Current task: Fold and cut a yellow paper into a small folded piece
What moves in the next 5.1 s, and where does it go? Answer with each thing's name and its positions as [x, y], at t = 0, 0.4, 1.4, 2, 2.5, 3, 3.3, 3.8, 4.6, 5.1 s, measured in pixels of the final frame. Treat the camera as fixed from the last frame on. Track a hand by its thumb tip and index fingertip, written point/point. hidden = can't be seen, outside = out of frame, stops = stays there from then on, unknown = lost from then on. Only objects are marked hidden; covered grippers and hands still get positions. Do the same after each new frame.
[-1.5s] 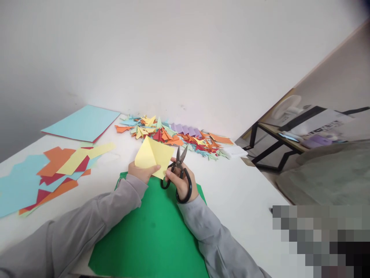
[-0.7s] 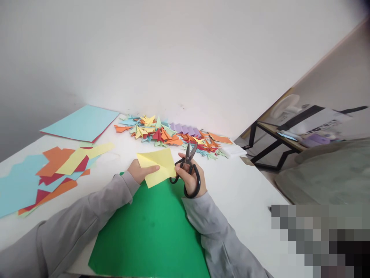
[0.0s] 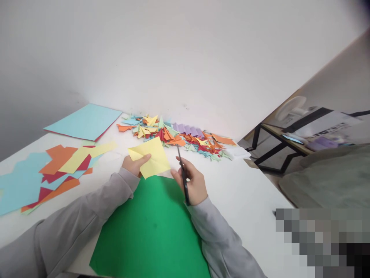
yellow paper square: [151, 158] [149, 154] [146, 153] [144, 151] stops
black scissors: [183, 172] [174, 172] stops
left hand: [153, 155]/[149, 152] [152, 152]/[147, 148] [148, 150]/[145, 145] [147, 149]/[143, 143] stops
right hand: [172, 172]/[176, 158] [166, 177]/[168, 164] [165, 177]/[168, 163] [165, 178]/[169, 164] [165, 178]/[169, 165] [165, 178]/[169, 165] [165, 178]/[169, 166] stops

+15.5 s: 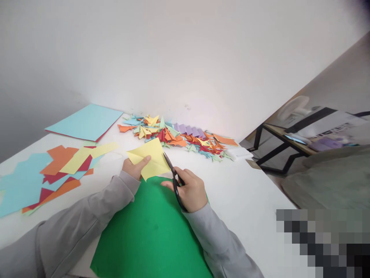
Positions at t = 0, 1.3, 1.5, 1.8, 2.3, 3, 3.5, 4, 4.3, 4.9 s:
black scissors: [175, 175] [175, 175] [174, 175] [174, 175] [175, 174] [175, 174] [176, 174] [184, 171] stops
right hand: [163, 183]/[171, 169] [163, 181]/[170, 170] [163, 180]/[170, 171] [164, 180]/[171, 170] [164, 180]/[171, 171] [164, 180]/[172, 170] [166, 177]/[172, 170] [173, 172]/[176, 162] [176, 175]/[177, 160] [197, 164]/[177, 165]

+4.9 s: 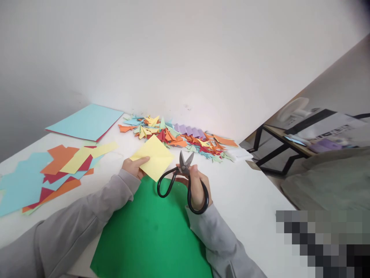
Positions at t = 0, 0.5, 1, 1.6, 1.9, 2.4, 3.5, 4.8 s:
yellow paper square: [153, 158] [154, 161] [158, 166] [159, 168] [159, 169] [159, 169] [158, 169] [158, 177]
left hand: [151, 157]/[150, 152] [151, 156]/[150, 154] [157, 160]/[155, 158] [157, 162]/[156, 160] [157, 162]/[156, 161] [157, 163]/[156, 162] [158, 163]/[155, 162] [162, 171]/[160, 170]
right hand: [197, 165]/[177, 165] [184, 167]/[180, 167] [171, 180]/[174, 182] [172, 181]/[168, 173] [173, 181]/[167, 173] [173, 181]/[167, 173] [172, 180]/[167, 176] [178, 173]/[183, 166]

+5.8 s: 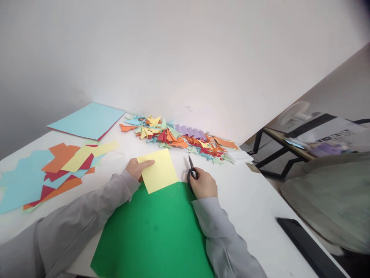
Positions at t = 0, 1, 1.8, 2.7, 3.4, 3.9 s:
yellow paper square: [158, 171] [161, 165] [165, 171] [166, 170] [165, 174] [165, 174]
black scissors: [193, 171] [206, 177] stops
left hand: [157, 162]/[155, 162] [158, 161]/[161, 159] [159, 184]/[164, 169] [163, 170]/[159, 166] [163, 165]/[161, 168] [163, 165]/[161, 168]
right hand: [192, 174]/[193, 168] [173, 180]/[171, 163] [170, 181]/[168, 174] [169, 174]/[177, 168] [169, 174]/[169, 174] [169, 175]/[168, 173]

